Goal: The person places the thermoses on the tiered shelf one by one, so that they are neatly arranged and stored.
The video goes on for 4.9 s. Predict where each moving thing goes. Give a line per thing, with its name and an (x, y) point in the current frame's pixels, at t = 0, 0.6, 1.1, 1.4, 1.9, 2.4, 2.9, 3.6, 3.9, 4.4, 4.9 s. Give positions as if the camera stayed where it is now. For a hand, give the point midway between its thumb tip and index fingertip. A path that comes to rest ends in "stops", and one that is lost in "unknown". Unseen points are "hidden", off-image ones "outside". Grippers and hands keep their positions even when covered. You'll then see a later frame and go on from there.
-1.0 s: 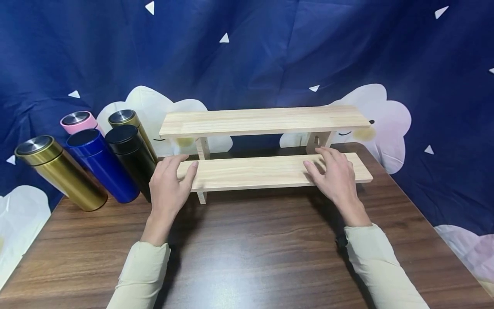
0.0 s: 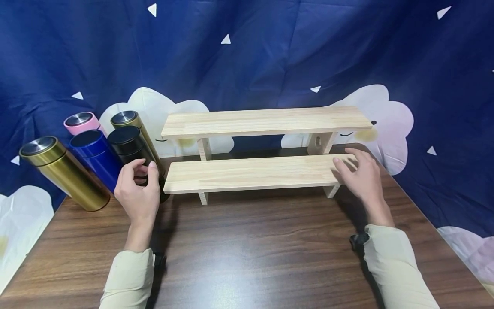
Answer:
black thermos: (137, 160) (137, 160) (137, 160) (137, 160) (140, 162) (140, 162) (140, 162) (148, 159) (151, 154) (161, 147) (172, 143)
left hand: (154, 161) (139, 161) (139, 160) (142, 160) (143, 161) (144, 162) (145, 161) (152, 158) (155, 152) (166, 145) (179, 141)
right hand: (347, 154) (365, 158) (372, 166) (369, 169) (370, 171) (373, 172) stops

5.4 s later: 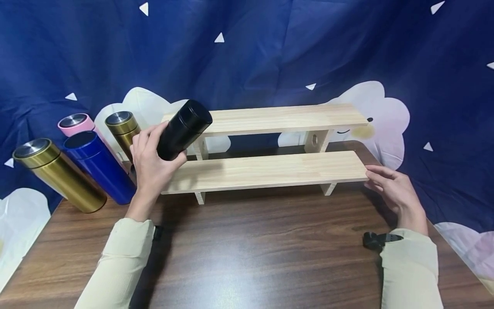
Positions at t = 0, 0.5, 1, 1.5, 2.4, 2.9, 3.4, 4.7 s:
black thermos: (175, 138) (182, 126) (195, 118) (209, 112) (234, 98) (252, 91) (265, 86) (276, 64)
left hand: (181, 137) (190, 124) (203, 117) (218, 110) (245, 98) (262, 91) (275, 86) (280, 64)

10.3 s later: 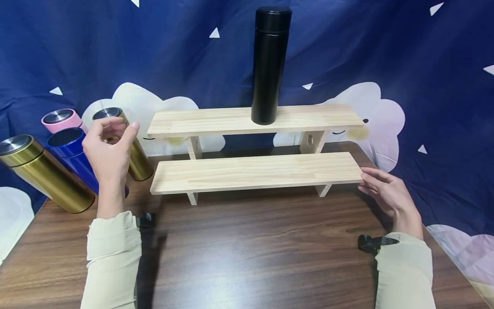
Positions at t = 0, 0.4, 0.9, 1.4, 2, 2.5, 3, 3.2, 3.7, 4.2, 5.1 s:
blue thermos: (84, 164) (84, 164) (84, 164) (84, 164) (84, 164) (84, 164) (88, 165) (89, 165) (89, 163) (95, 158) (110, 151)
left hand: (135, 122) (119, 131) (88, 143) (80, 154) (90, 160) (96, 163) (99, 165) (99, 165) (98, 162) (102, 156) (118, 151)

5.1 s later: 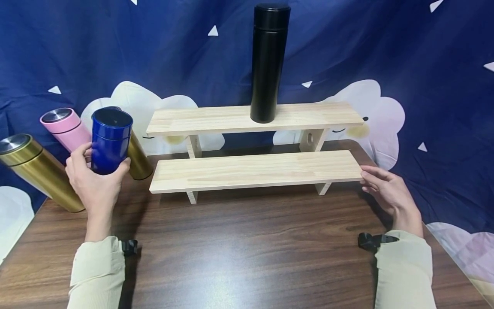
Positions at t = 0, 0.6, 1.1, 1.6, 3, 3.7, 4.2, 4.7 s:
blue thermos: (108, 150) (126, 144) (135, 141) (144, 136) (170, 125) (181, 116) (192, 113) (201, 107)
left hand: (117, 150) (131, 144) (138, 141) (147, 134) (176, 124) (186, 115) (198, 112) (207, 109)

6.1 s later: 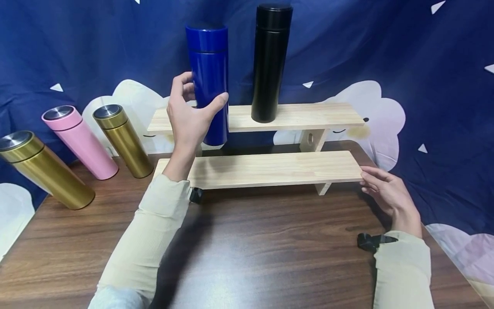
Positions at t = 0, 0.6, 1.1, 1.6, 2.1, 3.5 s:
blue thermos: (211, 85) (221, 77) (228, 71) (229, 69) stops
left hand: (216, 83) (227, 76) (232, 68) (233, 65) (235, 64) (215, 84)

